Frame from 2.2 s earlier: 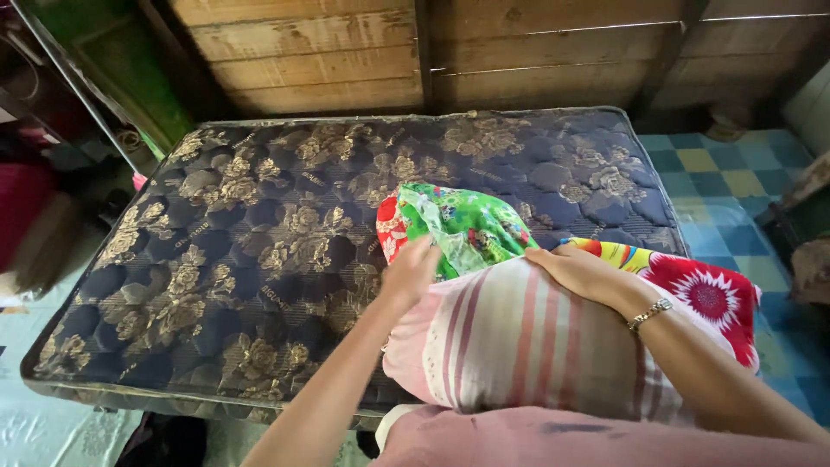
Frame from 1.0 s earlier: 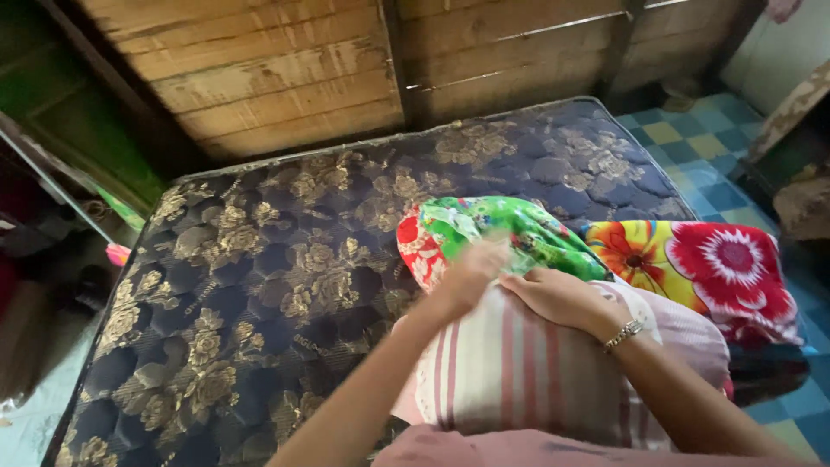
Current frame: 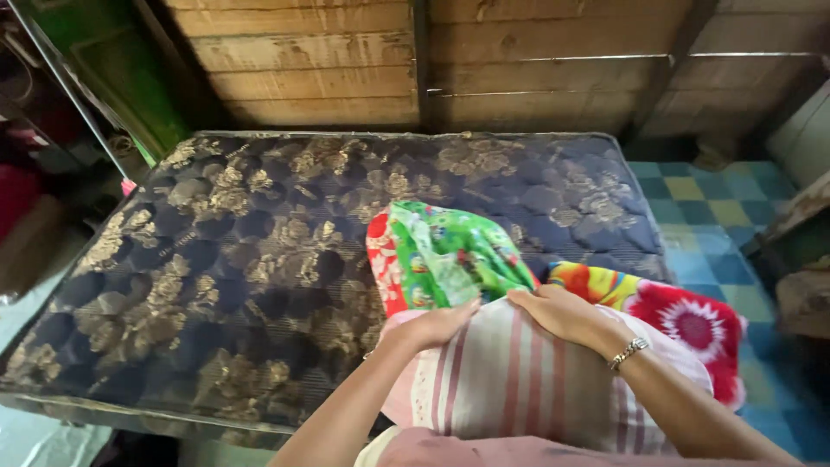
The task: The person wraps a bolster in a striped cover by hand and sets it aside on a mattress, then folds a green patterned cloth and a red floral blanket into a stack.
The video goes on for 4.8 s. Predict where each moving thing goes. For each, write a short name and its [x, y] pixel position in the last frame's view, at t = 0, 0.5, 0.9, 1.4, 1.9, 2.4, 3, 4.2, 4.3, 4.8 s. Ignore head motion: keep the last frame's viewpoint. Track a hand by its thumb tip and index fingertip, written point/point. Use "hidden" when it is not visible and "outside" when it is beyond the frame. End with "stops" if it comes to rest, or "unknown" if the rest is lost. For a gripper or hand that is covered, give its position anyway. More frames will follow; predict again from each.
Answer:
pink and white striped bolster: [538, 370] [584, 383] [552, 366] [456, 355] [429, 363] [452, 367] [445, 368] [444, 376] [445, 375] [506, 377]
left hand: [478, 303]/[466, 314] [547, 306]/[546, 304] [431, 293]/[413, 273] [411, 286]/[422, 291] [379, 267]/[390, 259] [383, 312]/[399, 320] [400, 267]/[407, 250] [377, 315]/[396, 329] [382, 315]/[400, 329] [495, 285]/[509, 274]
right hand: [516, 292]/[538, 312] [562, 304]/[572, 316] [526, 290]/[540, 305] [428, 281]/[450, 294] [412, 286]/[436, 313] [418, 290]/[439, 308] [421, 289]/[446, 320] [412, 294]/[439, 314] [421, 292]/[450, 321] [493, 297]/[499, 307]

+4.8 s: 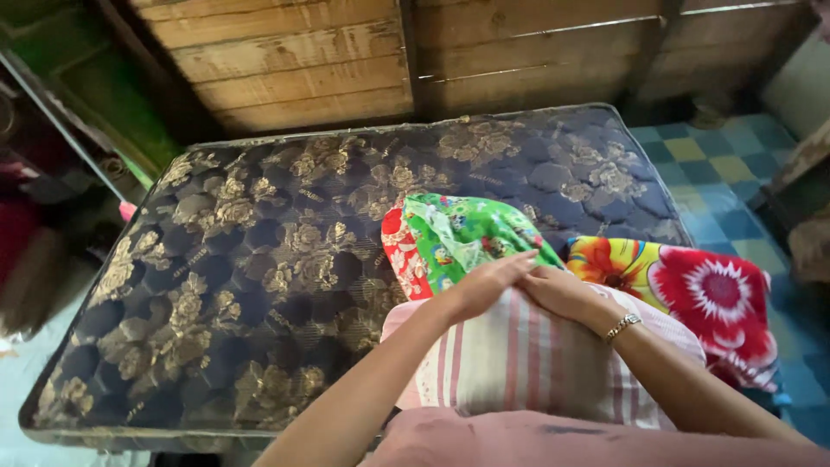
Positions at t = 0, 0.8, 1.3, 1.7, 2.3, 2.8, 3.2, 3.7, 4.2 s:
pink and white striped bolster: [534, 353] [585, 336] [588, 329] [597, 334] [602, 335] [603, 337] [606, 335] [601, 339] [609, 337]
left hand: [522, 264]/[533, 252] [508, 263]/[491, 243] [504, 289]/[498, 280] [527, 264]/[510, 241] [485, 310]/[477, 300] [594, 265]/[568, 241] [501, 302]/[494, 296] [604, 273]/[593, 240] [485, 309]/[479, 298]
right hand: [516, 275]/[520, 285] [577, 260]/[582, 280] [585, 254]/[593, 278] [585, 256]/[593, 274] [589, 258]/[597, 279] [591, 264]/[580, 264] [588, 259]/[600, 279] [587, 258]/[593, 277] [586, 260]/[599, 282]

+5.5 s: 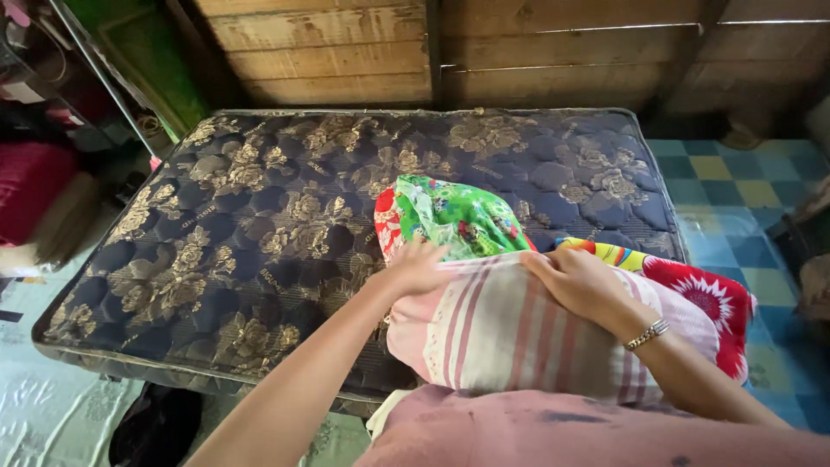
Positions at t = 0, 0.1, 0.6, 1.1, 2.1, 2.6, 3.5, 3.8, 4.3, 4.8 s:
pink and white striped bolster: [538, 327] [541, 325] [463, 313] [393, 309] [448, 283] [462, 299] [378, 234] [326, 206] [303, 239] [304, 226]
left hand: [461, 274]/[449, 243] [484, 279]/[491, 236] [443, 298]/[460, 281] [348, 293]/[370, 286] [394, 285]/[401, 286] [449, 279]/[445, 284] [288, 254]/[298, 219] [239, 255]/[257, 203] [223, 198]/[256, 197] [250, 237]/[257, 235]
right hand: [525, 256]/[550, 283] [517, 258]/[544, 288] [437, 259]/[454, 273] [476, 262]/[499, 301] [481, 222]/[478, 224] [533, 301]/[512, 318] [442, 228]/[444, 219] [381, 168]/[379, 158] [350, 223]/[350, 235] [324, 191]/[336, 195]

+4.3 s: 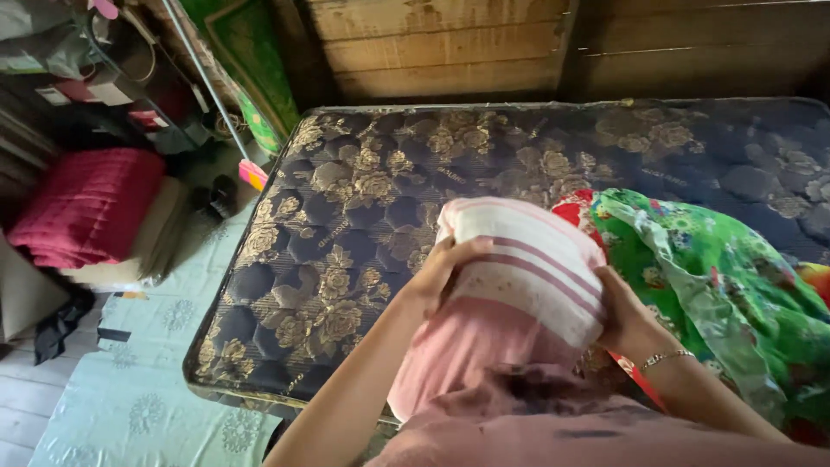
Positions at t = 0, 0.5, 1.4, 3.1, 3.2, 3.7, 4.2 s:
pink and white striped bolster: [512, 279] [490, 257] [415, 223] stops
green cartoon-patterned pillow: [713, 298] [713, 298] [713, 298] [716, 289] [743, 279] [693, 282] [684, 278]
red floral bolster: [620, 324] [620, 324] [620, 324] [712, 337] [713, 333] [661, 335] [635, 345]
left hand: [484, 247]/[481, 235] [460, 279]/[455, 274] [446, 360]/[441, 352] [622, 363]/[612, 354] [625, 361]/[615, 352] [604, 354]/[598, 348] [591, 352]/[565, 373]
right hand: [594, 265]/[570, 274] [540, 221]/[535, 222] [661, 391]/[668, 367] outside outside outside outside

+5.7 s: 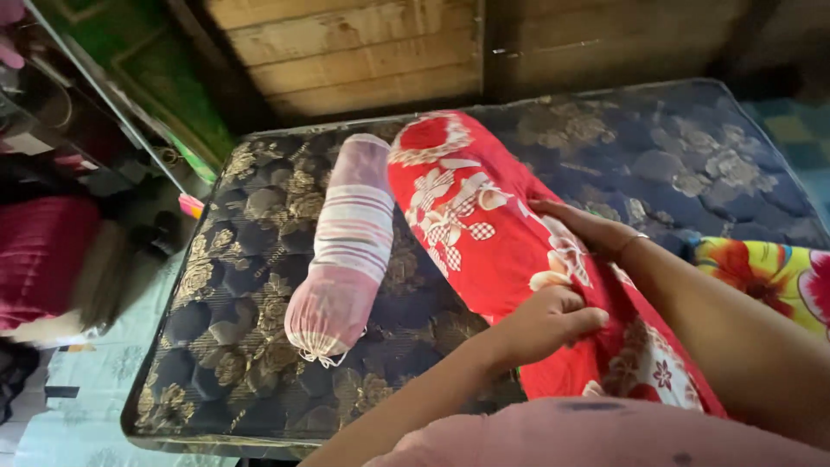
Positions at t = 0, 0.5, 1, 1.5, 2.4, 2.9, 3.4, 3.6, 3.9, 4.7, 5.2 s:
red floral bolster: [545, 272] [559, 276] [592, 352] [670, 342] [688, 336] [664, 335] [610, 338] [595, 343] [589, 358] [621, 355] [707, 343]
left hand: [597, 315]/[588, 335] [545, 354]/[562, 345] [567, 212]/[565, 181] [599, 255]/[598, 262] [472, 284]/[461, 263] [623, 280]/[627, 258] [415, 272]/[406, 250] [504, 261]/[510, 237] [517, 293]/[539, 272] [547, 277]/[548, 244] [508, 281]/[505, 264]
right hand: [541, 206]/[521, 221] [542, 199]/[551, 198] [556, 283]/[565, 253] [621, 257]/[604, 272] [650, 270]/[611, 267] [622, 263]/[592, 261] [584, 280]/[562, 268] [567, 274]/[555, 283] [556, 280]/[554, 296] [600, 288]/[578, 280] [649, 272]/[636, 290]

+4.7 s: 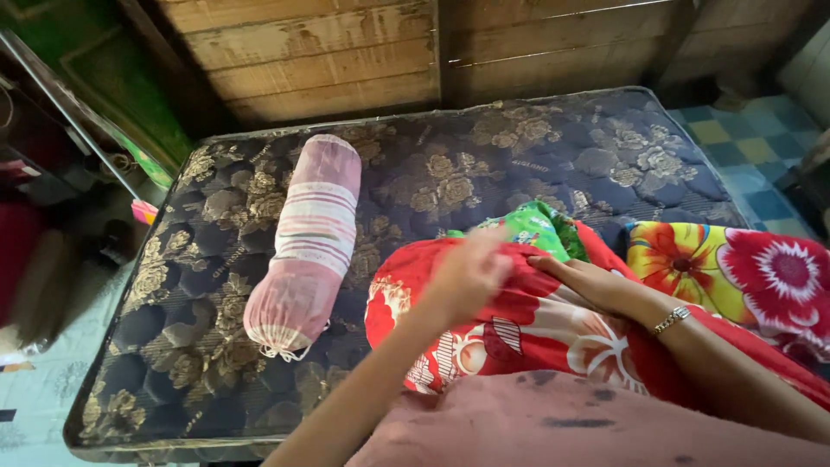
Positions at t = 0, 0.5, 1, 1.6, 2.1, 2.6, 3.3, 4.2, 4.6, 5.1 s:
red floral bolster: [571, 331] [637, 312] [648, 313] [651, 318] [598, 327] [542, 351] [558, 352] [677, 337] [674, 341] [624, 328]
left hand: [499, 256]/[500, 228] [469, 267]/[467, 253] [525, 249]/[508, 228] [523, 265]/[529, 254] [429, 248]/[398, 217] [426, 288]/[432, 266] [453, 294]/[465, 271] [606, 258]/[596, 223] [526, 289]/[525, 279] [463, 261]/[449, 238]
right hand: [551, 271]/[533, 266] [587, 250]/[581, 270] [595, 250]/[586, 272] [601, 259]/[586, 270] [562, 273]/[546, 267] [510, 294]/[486, 282] [522, 298]/[492, 285] [628, 293]/[592, 279] [611, 285]/[613, 293] [574, 278]/[547, 274]

